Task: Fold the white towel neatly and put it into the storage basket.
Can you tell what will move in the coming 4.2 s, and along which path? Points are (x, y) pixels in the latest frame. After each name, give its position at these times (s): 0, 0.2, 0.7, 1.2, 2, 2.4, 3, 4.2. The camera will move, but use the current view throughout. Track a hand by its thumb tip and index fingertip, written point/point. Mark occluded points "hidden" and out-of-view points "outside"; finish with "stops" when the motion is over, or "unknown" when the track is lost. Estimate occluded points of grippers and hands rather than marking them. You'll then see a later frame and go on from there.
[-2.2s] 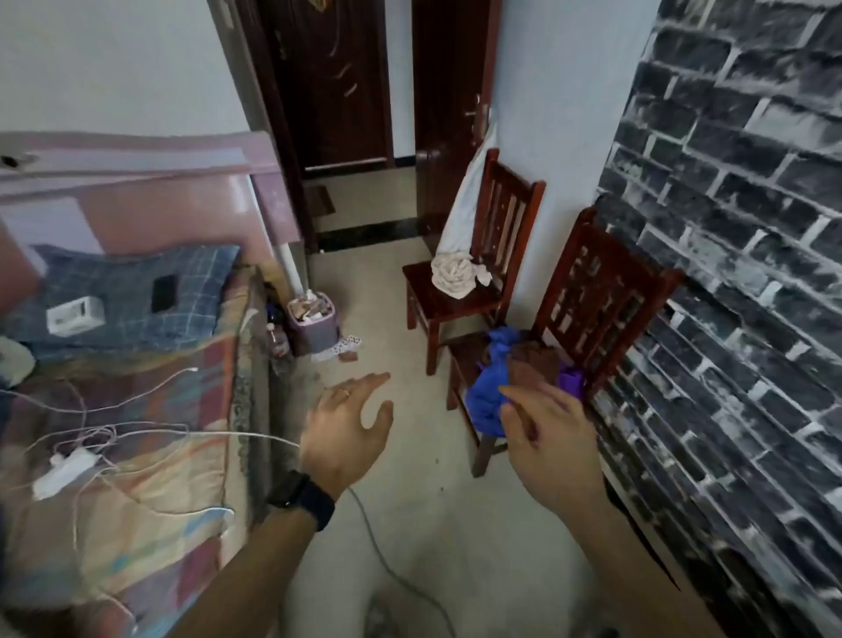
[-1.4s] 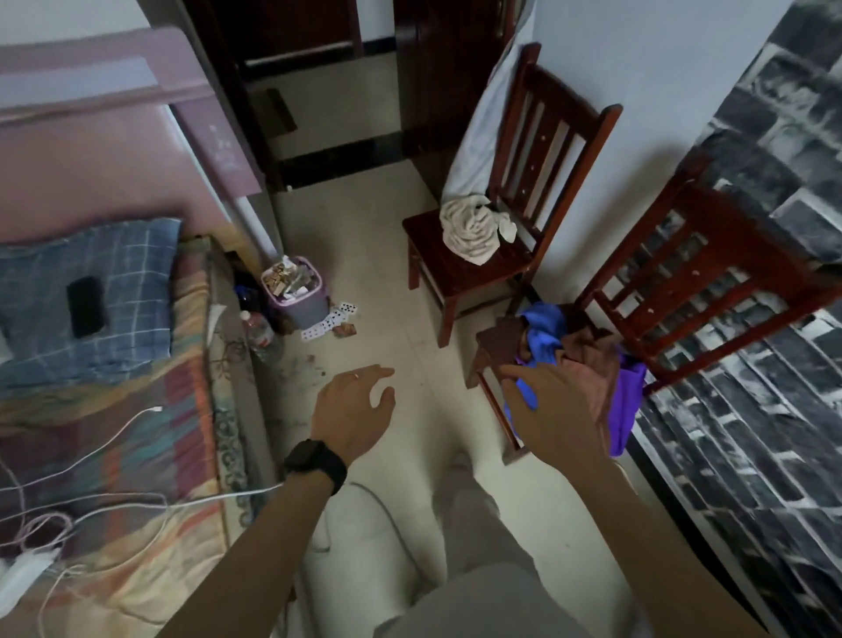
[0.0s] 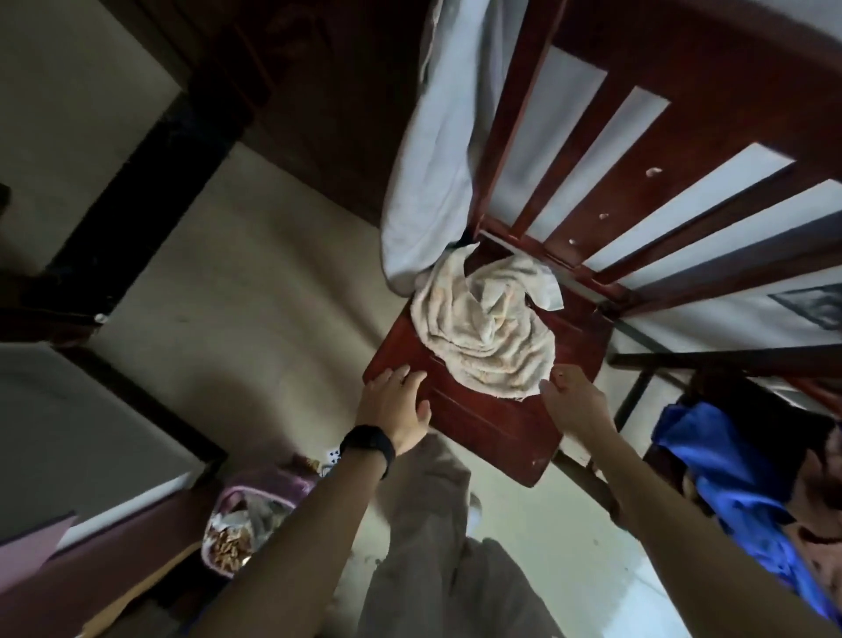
white towel: (484, 322) (484, 322) (511, 371) outside outside outside outside outside
left hand: (426, 402)/(421, 370) (426, 391)/(418, 352) (493, 444)/(489, 367) outside unknown
right hand: (542, 382)/(555, 373) (522, 348)/(558, 353) (548, 412)/(558, 418) outside unknown

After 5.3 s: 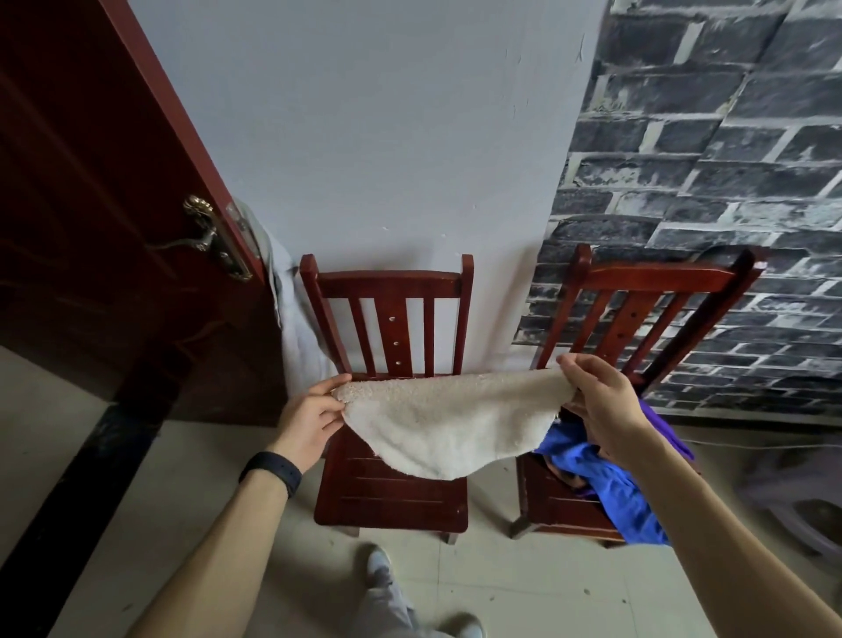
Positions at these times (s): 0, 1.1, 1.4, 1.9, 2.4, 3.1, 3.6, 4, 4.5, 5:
white towel: (451, 421) (392, 496) (381, 465) (391, 435) (398, 444) (397, 448) (400, 453) (398, 448) (394, 437) (390, 461)
left hand: (343, 409)/(353, 379) (305, 476)/(306, 476) (312, 432)/(312, 439) (341, 392)/(344, 391) (345, 479)/(336, 476) (336, 492)/(333, 496) (344, 503)/(338, 510) (338, 491)/(330, 494) (327, 459)/(338, 451) (326, 445)/(319, 443)
right hand: (559, 361)/(553, 368) (485, 490)/(481, 481) (457, 436)/(456, 436) (449, 393)/(451, 388) (444, 488)/(453, 489) (457, 498)/(460, 505) (452, 512)/(459, 517) (453, 506)/(461, 508) (465, 455)/(457, 442) (475, 472)/(471, 448)

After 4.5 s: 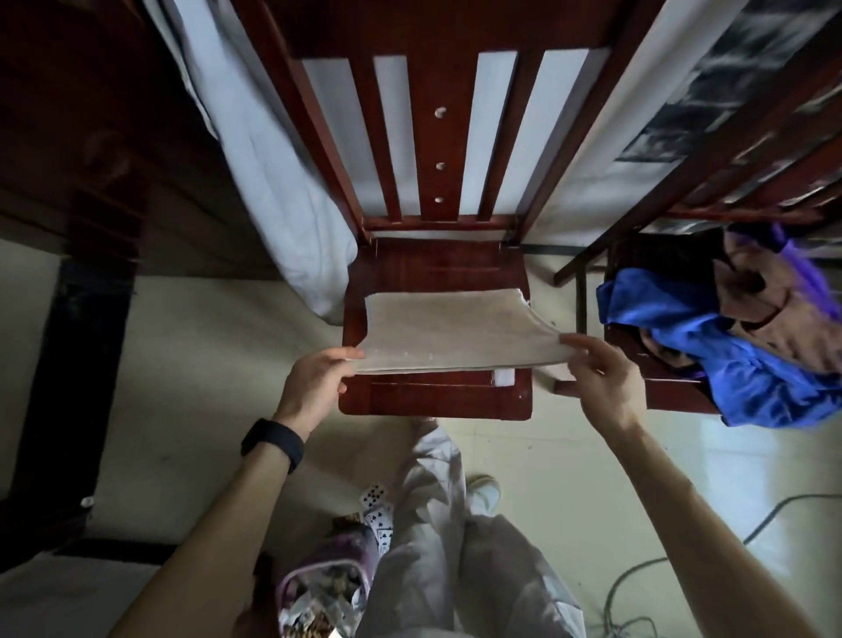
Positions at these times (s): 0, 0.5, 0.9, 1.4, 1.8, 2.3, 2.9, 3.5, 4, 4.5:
white towel: (454, 332) (457, 379) (449, 326) (448, 246) (441, 354) (437, 337) (440, 336) (440, 332) stops
left hand: (350, 368)/(366, 356) (347, 361)/(335, 356) (333, 284)/(321, 285) (331, 280)/(329, 280) (354, 417)/(355, 412) (364, 321)/(358, 321) (371, 299)/(366, 305) (367, 293)/(359, 300) (431, 326)/(426, 295) (444, 320)/(475, 303)
right hand: (571, 359)/(557, 338) (592, 389)/(592, 356) (604, 288)/(597, 278) (586, 276)/(584, 263) (548, 426)/(544, 417) (526, 330)/(528, 333) (514, 301)/(516, 306) (510, 292)/(516, 298) (457, 330)/(461, 298) (466, 372)/(484, 346)

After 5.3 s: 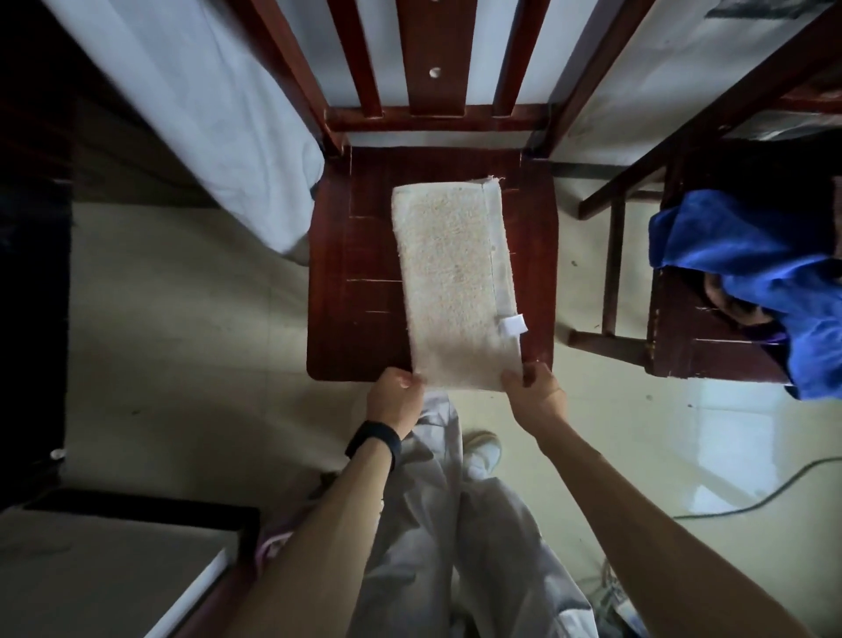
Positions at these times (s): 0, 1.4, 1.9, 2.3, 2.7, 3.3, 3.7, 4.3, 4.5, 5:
white towel: (458, 283) (450, 290) (452, 287) (452, 283) (451, 285) (451, 289) (457, 297) (727, 425) outside hidden
left hand: (418, 374)/(417, 393) (407, 235)/(404, 258) (407, 227)/(397, 251) (446, 307)/(443, 268) (440, 300)/(435, 257) (416, 275)/(393, 270) (426, 284)/(414, 274) (662, 388)/(663, 349) outside unknown
right hand: (507, 372)/(515, 375) (504, 242)/(504, 256) (499, 234)/(504, 260) (466, 298)/(477, 266) (460, 291)/(482, 250) (487, 272)/(512, 277) (495, 303)/(504, 297) (825, 446)/(826, 418) outside unknown

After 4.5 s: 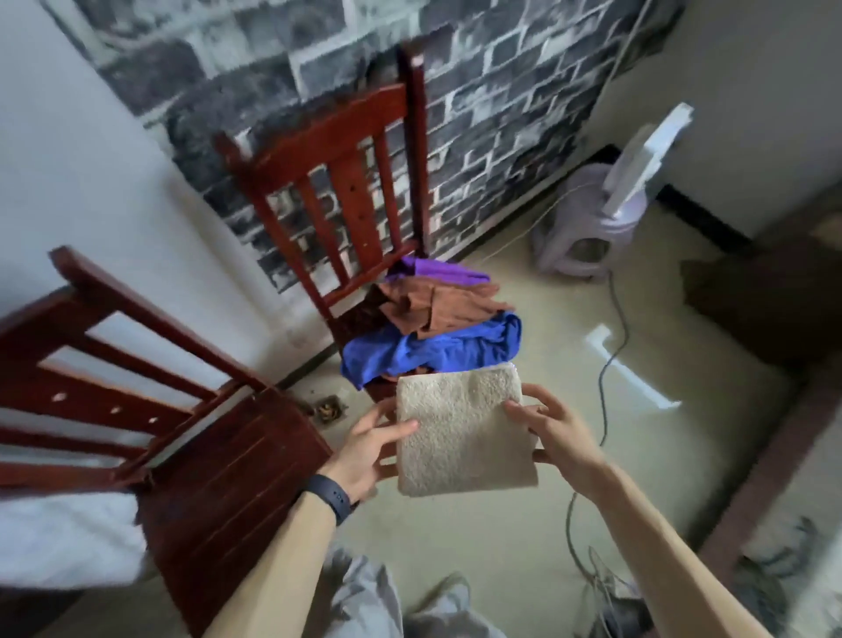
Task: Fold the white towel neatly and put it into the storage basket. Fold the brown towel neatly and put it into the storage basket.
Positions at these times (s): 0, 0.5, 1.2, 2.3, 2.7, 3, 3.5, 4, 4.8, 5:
white towel: (464, 430) outside outside outside outside outside outside outside outside outside
left hand: (420, 430)/(416, 404) outside outside outside outside outside outside outside outside outside
right hand: (506, 407)/(502, 397) outside outside outside outside outside outside outside outside outside

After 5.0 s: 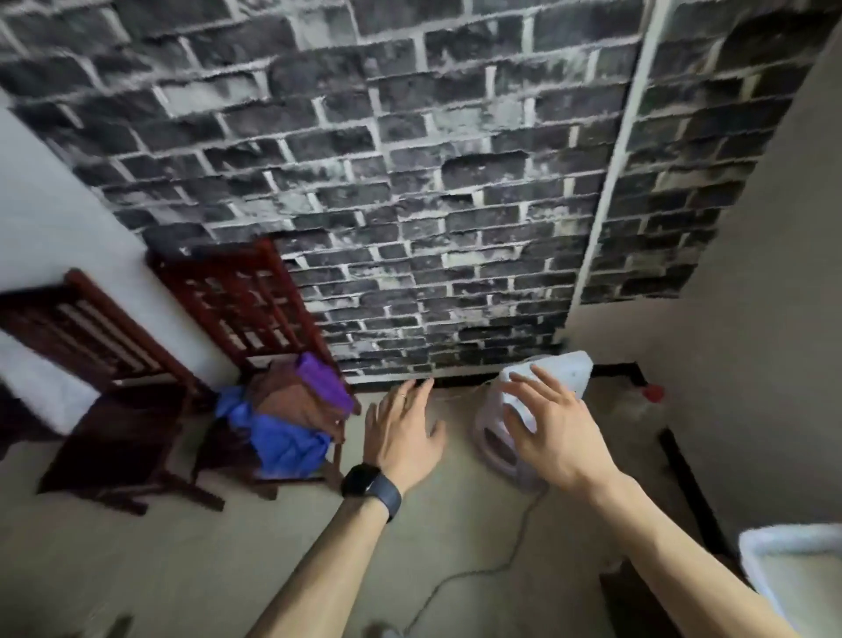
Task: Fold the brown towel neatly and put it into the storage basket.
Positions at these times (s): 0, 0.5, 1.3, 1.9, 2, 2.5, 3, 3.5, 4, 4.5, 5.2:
brown towel: (289, 397) (289, 397) (289, 397) (289, 397) (289, 399) (255, 392) (162, 353) (68, 327) outside outside (2, 392)
left hand: (441, 419)/(428, 375) (114, 495)/(111, 463) (128, 439)/(130, 422) (208, 439)/(213, 412) (212, 445)/(220, 418) (186, 417)/(201, 406) (92, 346)/(117, 319) outside outside outside outside
right hand: (509, 411)/(499, 392) (198, 440)/(196, 428) (184, 400)/(205, 394) (243, 409)/(259, 394) (252, 410)/(264, 402) (239, 376)/(243, 371) (109, 308)/(107, 298) outside outside outside outside

